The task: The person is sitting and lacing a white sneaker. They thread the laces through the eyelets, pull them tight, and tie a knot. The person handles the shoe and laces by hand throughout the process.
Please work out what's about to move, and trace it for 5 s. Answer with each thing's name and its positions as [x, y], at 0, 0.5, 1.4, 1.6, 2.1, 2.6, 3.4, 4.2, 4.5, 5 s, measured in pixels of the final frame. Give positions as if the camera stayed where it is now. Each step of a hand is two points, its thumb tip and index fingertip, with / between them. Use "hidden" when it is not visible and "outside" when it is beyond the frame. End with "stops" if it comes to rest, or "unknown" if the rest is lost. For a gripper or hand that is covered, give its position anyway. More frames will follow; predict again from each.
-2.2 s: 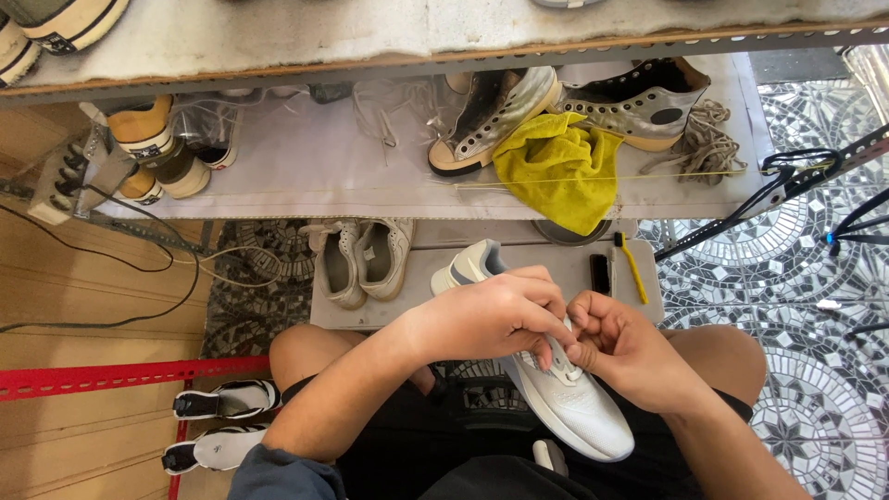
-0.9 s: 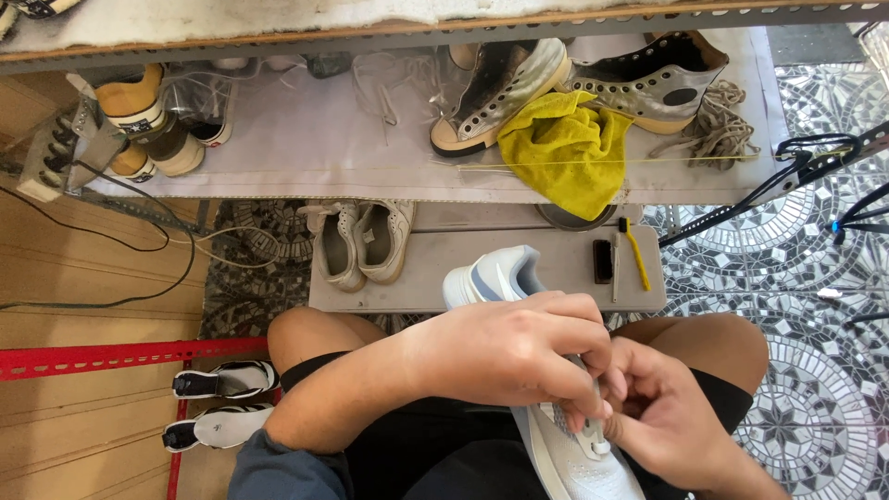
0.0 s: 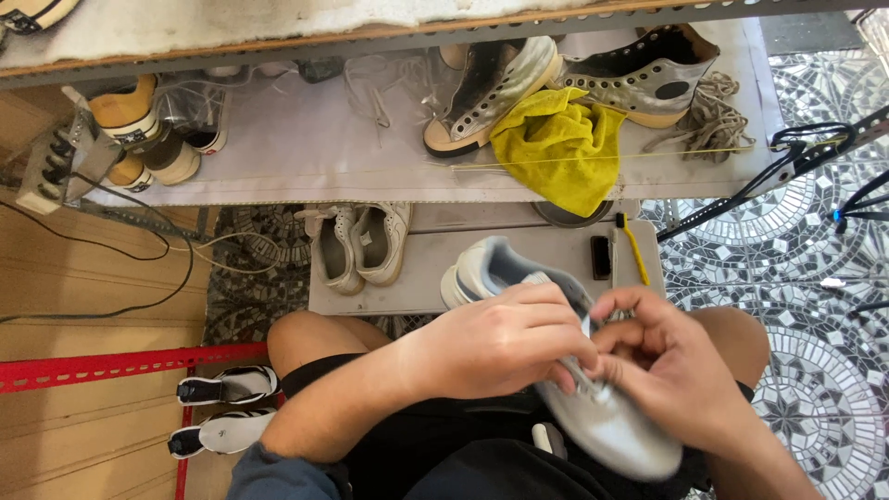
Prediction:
white sneaker with blue-grey lining: [567, 361] [544, 262] [513, 255] [514, 256] [489, 252] [499, 262] [460, 260] [495, 283] [497, 284] [490, 278]
white shoelace: [589, 372] [541, 275] [513, 261] [514, 261] [507, 267] [505, 267] [514, 290] [501, 279] [506, 281] [513, 287]
left hand: [586, 374]/[588, 364] [557, 314]/[525, 336] [530, 291]/[530, 321] [534, 290]/[542, 313] [512, 282]/[514, 304] [515, 291]/[520, 317] [476, 284]/[477, 293] [513, 300]/[509, 308] [510, 314]/[488, 284] [501, 305]/[462, 267]
right hand: [589, 361]/[593, 320] [584, 321]/[590, 308] [541, 286]/[539, 294] [551, 280]/[546, 286] [573, 290]/[564, 300] [525, 285]/[529, 287] [615, 343]/[620, 355] [513, 293]/[511, 296] [521, 294]/[519, 299] [568, 315]/[570, 322]

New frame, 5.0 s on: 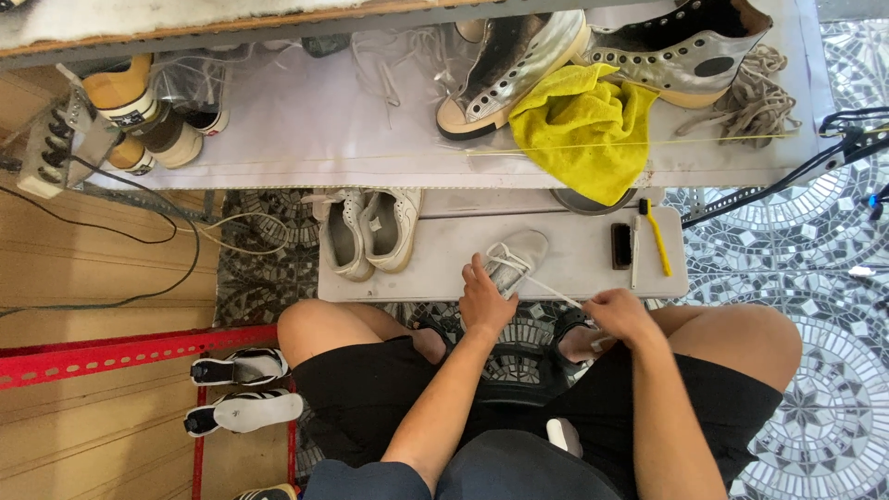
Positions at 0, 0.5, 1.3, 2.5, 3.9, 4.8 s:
white shoelace: [528, 276] [510, 270] [521, 280] [514, 257] [502, 251] [555, 263]
left hand: [515, 296]/[475, 255] [509, 294]/[474, 254] [509, 294]/[473, 253] [515, 276]/[476, 254] [397, 279]/[397, 293] [495, 255]/[490, 265]
right hand: [585, 307]/[587, 314] [538, 287]/[542, 281] [546, 320]/[551, 325] [547, 281]/[546, 304] [569, 269]/[563, 283] [802, 341]/[784, 363]

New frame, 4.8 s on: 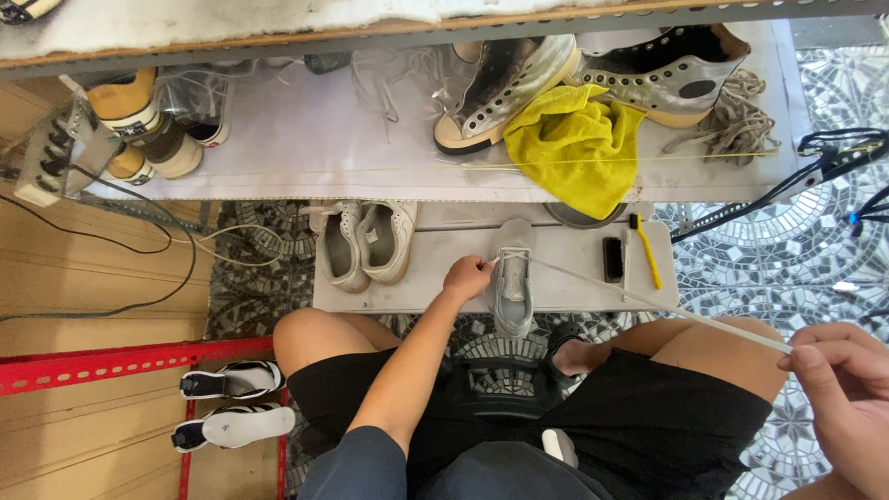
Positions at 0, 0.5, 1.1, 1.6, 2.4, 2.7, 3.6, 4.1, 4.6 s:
white shoelace: [556, 268] [539, 260] [517, 254] [516, 255] [527, 248] [532, 245] [583, 271] [550, 289] [553, 290]
left hand: [494, 262]/[489, 272] [449, 245]/[450, 251] [331, 262]/[332, 282] [351, 292]/[349, 308] [402, 402]/[403, 357] [447, 367]/[445, 334] [508, 286]/[492, 272] [492, 279]/[489, 265] [482, 273]/[493, 268]
right hand: [798, 339]/[783, 362] [867, 364]/[839, 370] [867, 379]/[844, 380] [859, 359]/[835, 374] [768, 376]/[749, 312] [661, 400]/[586, 336] [615, 394]/[567, 382] [656, 322]/[658, 310] unknown

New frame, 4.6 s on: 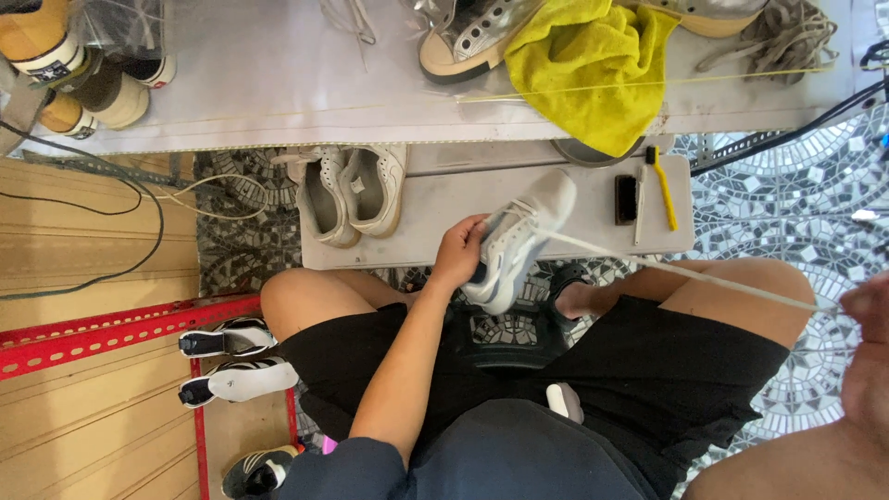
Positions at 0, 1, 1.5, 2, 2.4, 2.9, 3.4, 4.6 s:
white sneaker with blue-grey lining: [518, 242] [569, 278] [576, 304] [570, 305] [567, 305] [552, 291] stops
white shoelace: [566, 256] [570, 256] [578, 273] [566, 271] [557, 270] [540, 260] [540, 257] [539, 245]
left hand: [482, 224]/[493, 217] [516, 273]/[535, 254] [513, 280]/[538, 268] [508, 283]/[531, 268] [513, 285]/[535, 270] [515, 284]/[528, 266] [518, 286]/[529, 262] [508, 276]/[520, 259]

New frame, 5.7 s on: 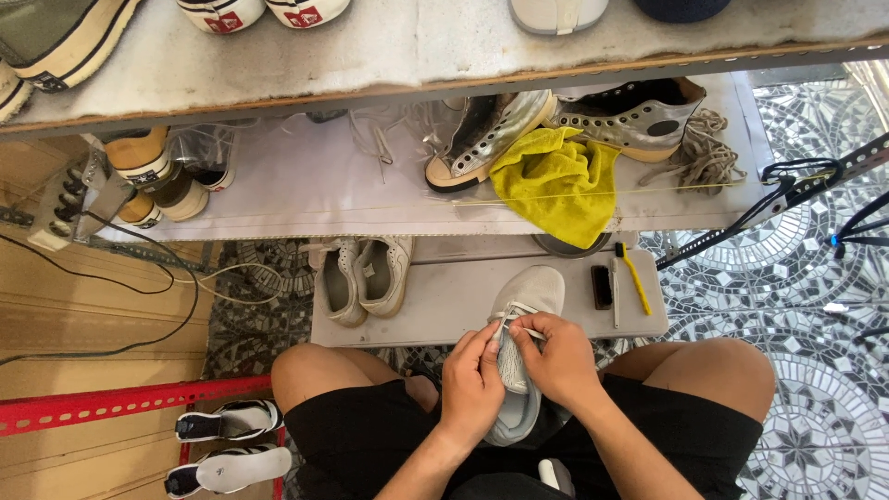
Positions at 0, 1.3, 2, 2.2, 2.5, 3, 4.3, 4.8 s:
white sneaker with blue-grey lining: [520, 350] [507, 330] [507, 331] [508, 329] stops
white shoelace: [514, 319] [510, 314] [504, 313] [505, 313] [506, 310] [514, 303] [500, 306] [490, 310]
left hand: [493, 343]/[500, 322] [496, 327]/[494, 309] [495, 311]/[493, 312] [491, 309]/[492, 312] [479, 307]/[483, 310] [499, 305]/[492, 307] [478, 309]/[462, 294] [456, 304]/[439, 288]
right hand: [514, 328]/[513, 328] [506, 311]/[507, 315] [505, 314]/[505, 315] [505, 312]/[506, 314] [508, 306]/[516, 311] [516, 290]/[520, 292] [513, 317]/[538, 316] [522, 317]/[528, 335]

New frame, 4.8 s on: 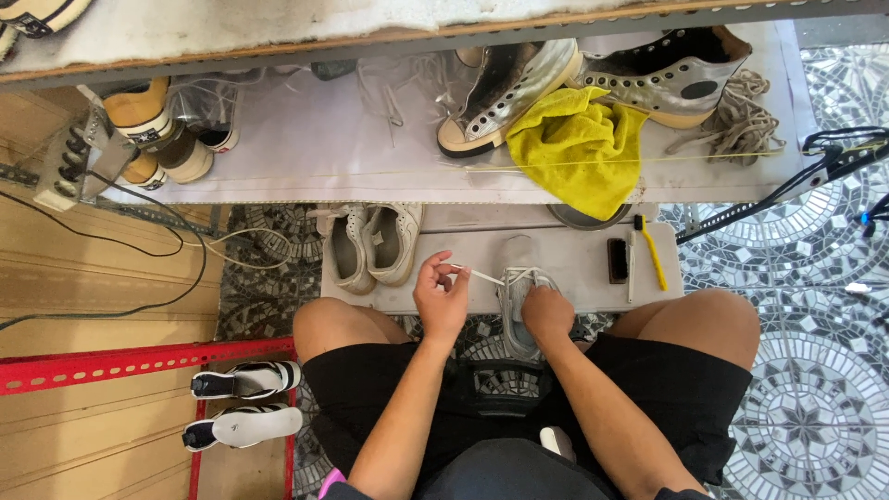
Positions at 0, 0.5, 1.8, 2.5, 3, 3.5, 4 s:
white shoelace: [500, 279] [485, 281] [529, 268] stops
left hand: [466, 272]/[450, 255] [416, 271]/[389, 257] [439, 297]/[430, 287] [513, 280]/[510, 281] [514, 278]/[512, 281] [517, 271]/[516, 279] [507, 277]/[506, 286]
right hand: [533, 287]/[539, 305] [538, 294]/[543, 304] [546, 282]/[562, 281] [549, 266]/[545, 263] [551, 258]/[550, 263] [542, 257]/[562, 258] [552, 280]/[556, 292]

